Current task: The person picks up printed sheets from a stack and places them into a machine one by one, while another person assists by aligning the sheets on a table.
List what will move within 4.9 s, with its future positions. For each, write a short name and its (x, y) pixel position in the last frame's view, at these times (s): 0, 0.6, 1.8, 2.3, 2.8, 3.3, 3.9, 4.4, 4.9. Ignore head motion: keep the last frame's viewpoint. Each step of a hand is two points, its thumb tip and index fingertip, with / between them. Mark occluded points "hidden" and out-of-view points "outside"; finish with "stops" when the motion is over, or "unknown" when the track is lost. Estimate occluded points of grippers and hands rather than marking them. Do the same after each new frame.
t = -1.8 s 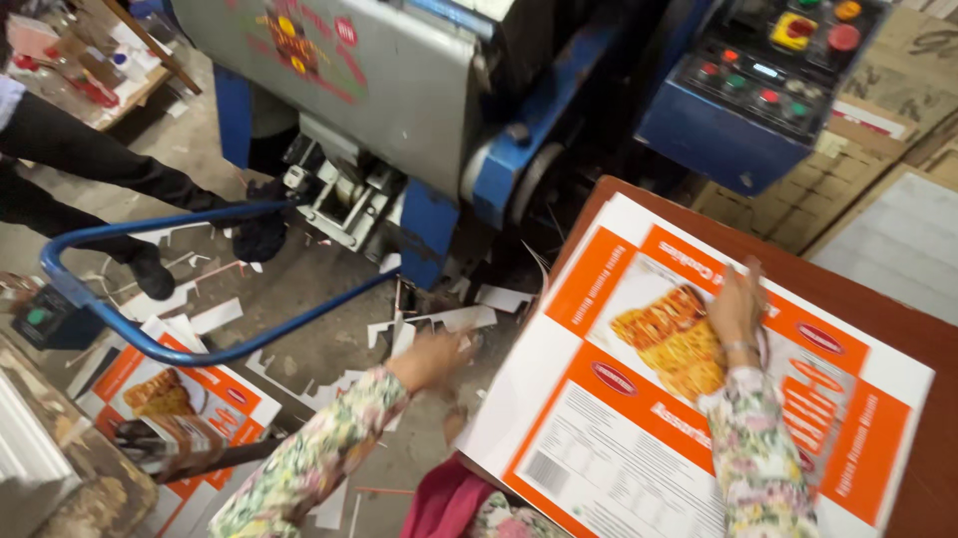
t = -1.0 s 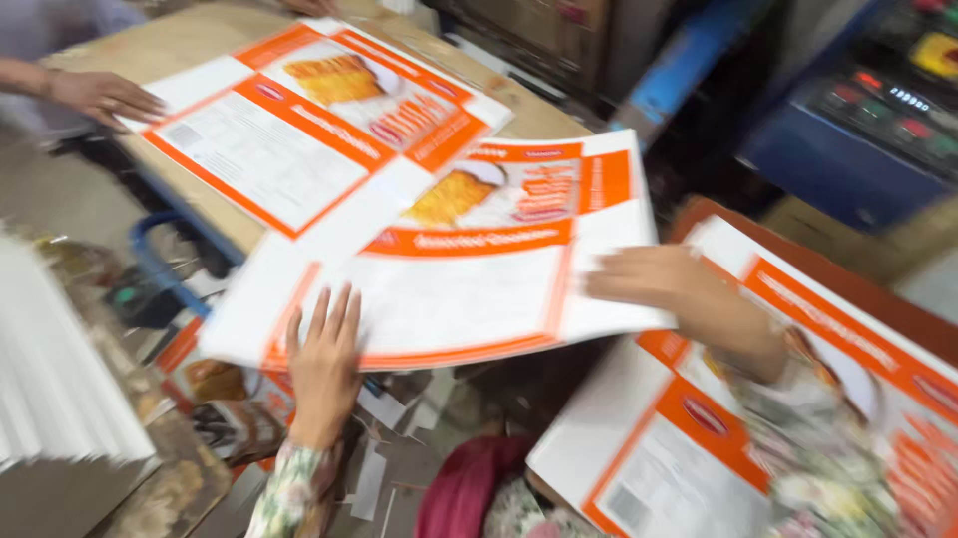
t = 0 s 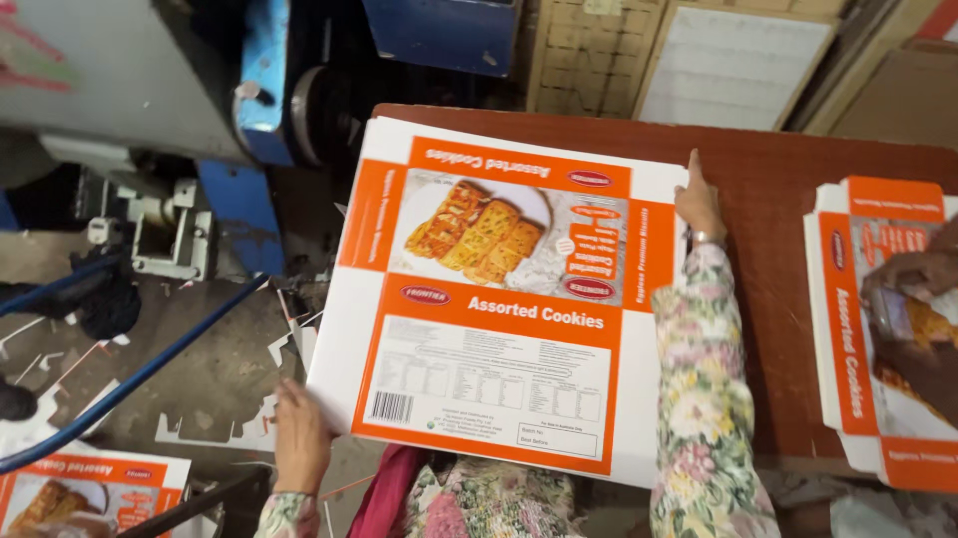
orange and white printed cookie box sheet: hidden hidden (433, 278) (506, 289) (467, 301) (338, 287) (338, 287) hidden hidden
orange and white printed cookie box sheet: hidden hidden outside hidden hidden hidden outside (466, 283) (497, 284)
left hand: (327, 429)/(289, 377) (296, 417)/(292, 356) (354, 416)/(363, 384) (375, 447)/(347, 361) (312, 418)/(293, 382) (141, 313)/(94, 265) (4, 414)/outside (368, 403)/(381, 376) (331, 416)/(285, 356)
right hand: (678, 191)/(694, 156) (558, 142)/(564, 118) (727, 425)/(704, 390) (701, 257)/(725, 223) (654, 185)/(666, 164) (243, 37)/(251, 10) (146, 247)/(109, 253) (693, 425)/(680, 410) (682, 182)/(703, 145)

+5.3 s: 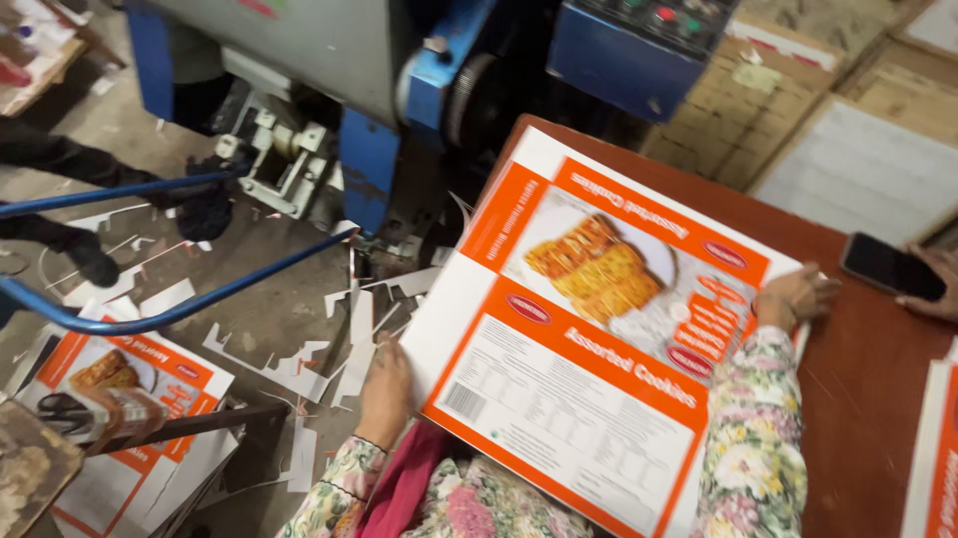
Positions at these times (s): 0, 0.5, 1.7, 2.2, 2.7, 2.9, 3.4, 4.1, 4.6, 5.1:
orange and white printed cookie box sheet: (591, 341) (473, 272) hidden hidden hidden hidden hidden hidden hidden hidden
orange and white printed cookie box sheet: hidden hidden (589, 309) (571, 319) (567, 298) (567, 298) (567, 298) hidden hidden hidden
orange and white printed cookie box sheet: hidden hidden hidden hidden hidden hidden (155, 91) (566, 311) (563, 316) (567, 286)
left hand: (391, 381)/(390, 336) (262, 171)/(227, 123) (440, 420)/(463, 363) (365, 372)/(385, 315) (346, 352)/(375, 283) (270, 192)/(237, 126) (128, 233)/(46, 181) (421, 394)/(452, 369) (359, 363)/(365, 304) (350, 351)/(375, 298)
right hand: (802, 264)/(825, 258) (365, 13)/(384, 9) (744, 504)/(735, 491) (786, 259)/(805, 245) (627, 137)/(638, 133) outside (213, 138)/(208, 140) (707, 503)/(694, 482) (778, 250)/(792, 237) (615, 192)/(622, 176)

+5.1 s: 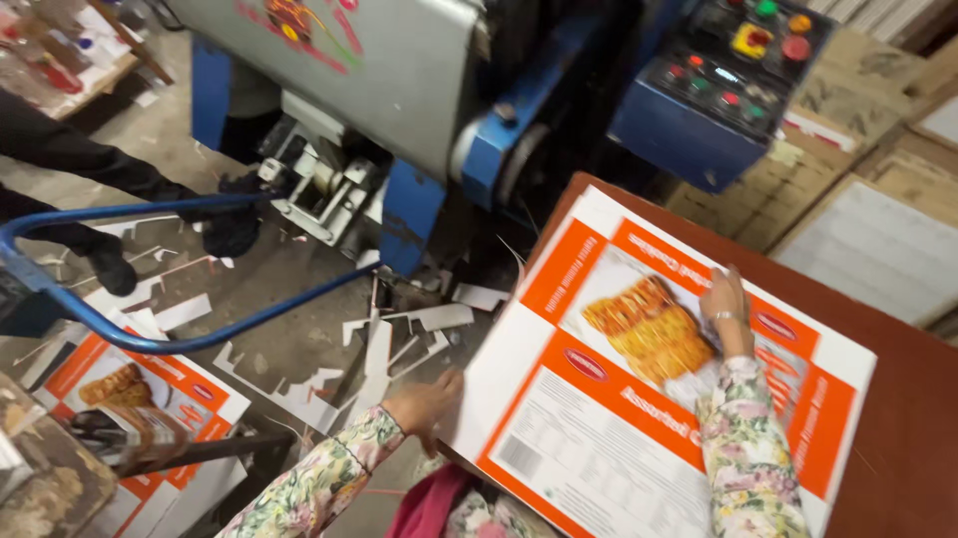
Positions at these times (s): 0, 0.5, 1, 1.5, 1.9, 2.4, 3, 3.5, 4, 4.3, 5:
orange and white printed cookie box sheet: hidden outside (408, 246) (644, 378) (629, 384) outside stops
orange and white printed cookie box sheet: hidden hidden (174, 83) hidden hidden hidden (238, 11) (444, 277) (651, 377) (635, 377) (615, 372)
small white paper scrap: hidden hidden hidden hidden hidden (564, 320) (585, 277) hidden hidden hidden hidden
left hand: (434, 423)/(459, 366) (275, 230)/(234, 175) (243, 348)/(251, 306) (513, 462)/(541, 439) (474, 495)/(510, 403) (444, 403)/(433, 351) (292, 290)/(268, 257) (306, 402)/(299, 355) (503, 442)/(527, 419) (492, 441)/(518, 420) (436, 380)/(444, 328)
right hand: (703, 278)/(711, 263) (319, 73)/(308, 48) (606, 338)/(567, 286) outside outside (616, 343)/(599, 321) (328, 91)/(316, 57) (643, 381)/(611, 338) outside outside (686, 217)/(684, 219)

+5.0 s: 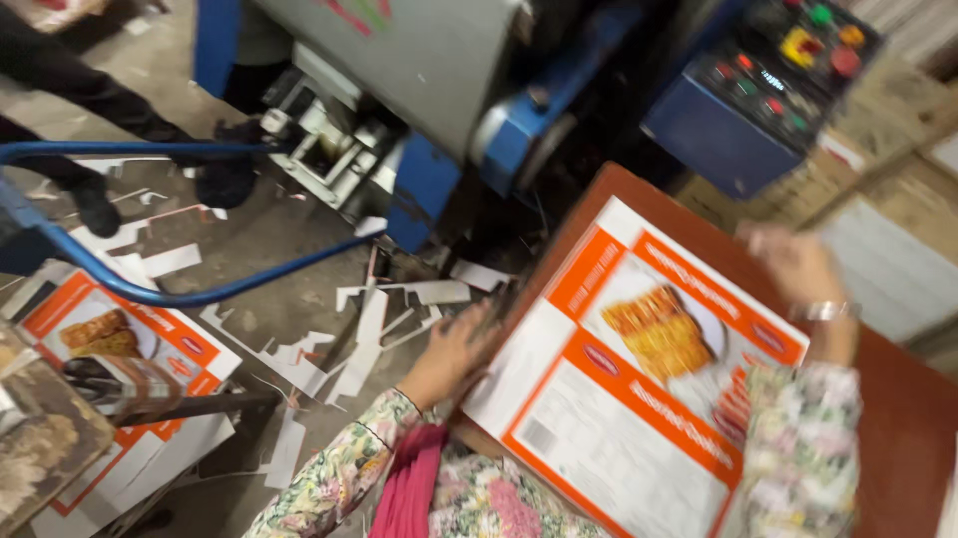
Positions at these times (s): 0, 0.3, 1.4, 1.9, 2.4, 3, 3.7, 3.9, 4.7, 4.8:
orange and white printed cookie box sheet: hidden hidden (694, 409) (673, 397) (647, 364) (647, 364) hidden hidden hidden hidden
orange and white printed cookie box sheet: hidden hidden (539, 58) hidden hidden outside (719, 402) (692, 404) (677, 428) (671, 420)
left hand: (479, 376)/(495, 326) (357, 265)/(333, 228) (543, 442)/(566, 428) (527, 447)/(541, 436) (507, 457)/(535, 426) (304, 198)/(242, 144) (523, 442)/(550, 423) (520, 451)/(556, 424) (476, 451)/(484, 395) (477, 438)/(481, 393)
right hand: (749, 242)/(744, 243) (534, 14)/outside outside outside (774, 491)/(762, 488) (347, 74)/(328, 56) outside outside (830, 396)/(846, 377) (798, 387)/(837, 365)

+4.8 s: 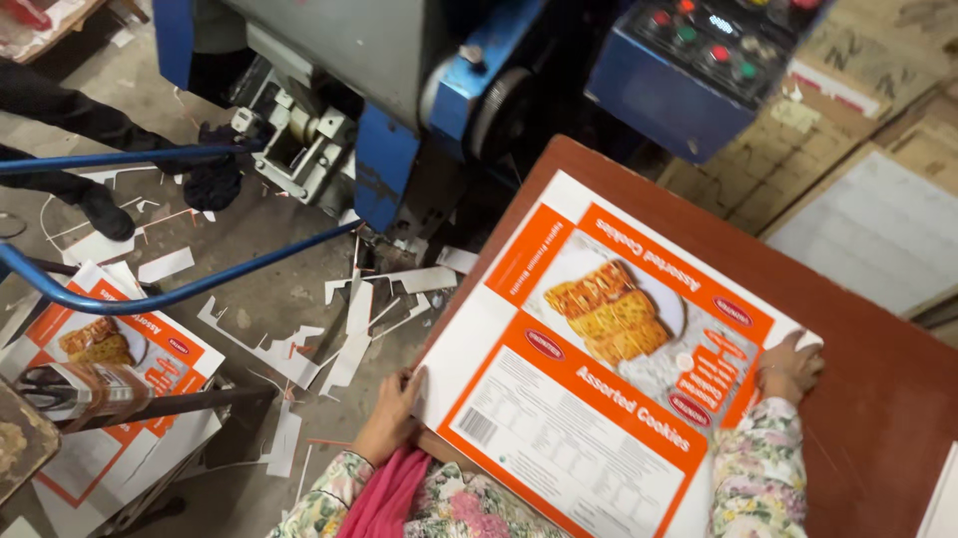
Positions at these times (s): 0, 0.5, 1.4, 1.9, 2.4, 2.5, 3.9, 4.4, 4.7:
orange and white printed cookie box sheet: (606, 386) (528, 309) hidden hidden hidden hidden hidden hidden hidden
orange and white printed cookie box sheet: hidden hidden (610, 398) (626, 364) (602, 379) (588, 376) hidden hidden hidden
orange and white printed cookie box sheet: hidden hidden (294, 14) hidden hidden hidden (591, 369) (610, 366) (591, 379)
left hand: (419, 417)/(422, 372) (326, 333)/(307, 288) (419, 427)/(438, 406) (424, 420)/(431, 354) (413, 428)/(420, 370) (411, 419)/(421, 364) (448, 401)/(474, 378) (444, 447)/(466, 384) (397, 419)/(419, 367)
right hand: (762, 344)/(804, 318) (391, 20)/outside outside (777, 400)/(819, 379) (775, 345)/(799, 324) (745, 348)/(785, 313) outside (776, 432)/(793, 411) (779, 331)/(801, 322)

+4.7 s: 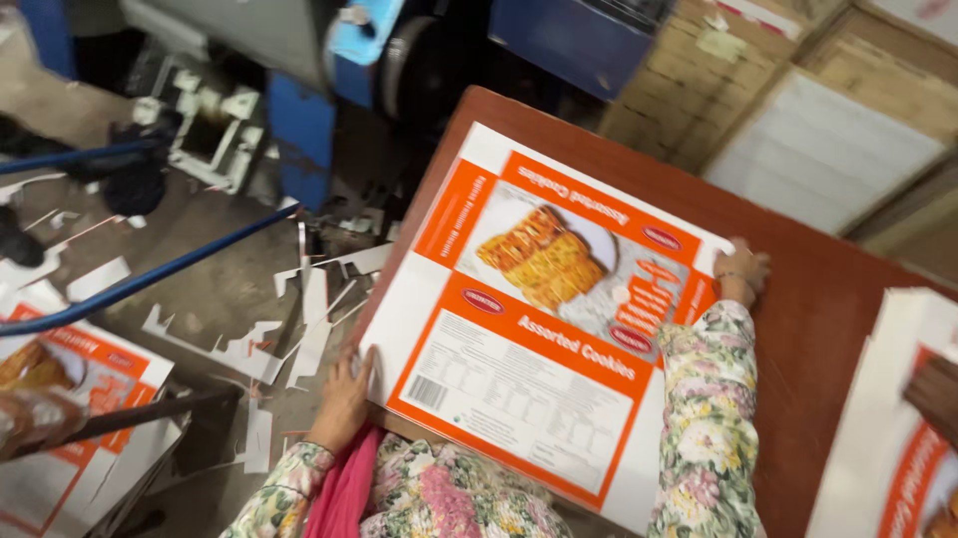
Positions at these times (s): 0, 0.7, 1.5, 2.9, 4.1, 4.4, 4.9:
orange and white printed cookie box sheet: (539, 326) (386, 239) (386, 239) hidden hidden hidden hidden
orange and white printed cookie box sheet: hidden hidden (442, 257) (480, 294) hidden hidden hidden
orange and white printed cookie box sheet: hidden hidden outside hidden (488, 317) (537, 312) (522, 333)
left hand: (358, 402)/(370, 347) (177, 102)/(102, 27) (284, 377)/(300, 347) (289, 291)/(292, 238) (369, 413)/(386, 384) (397, 401)/(420, 360) (324, 388)/(341, 343)
right hand: (720, 247)/(740, 235) outside (690, 391)/(672, 364) (575, 138)/(575, 125) (705, 492)/(689, 475) (698, 436)/(697, 417) (722, 266)/(727, 253)

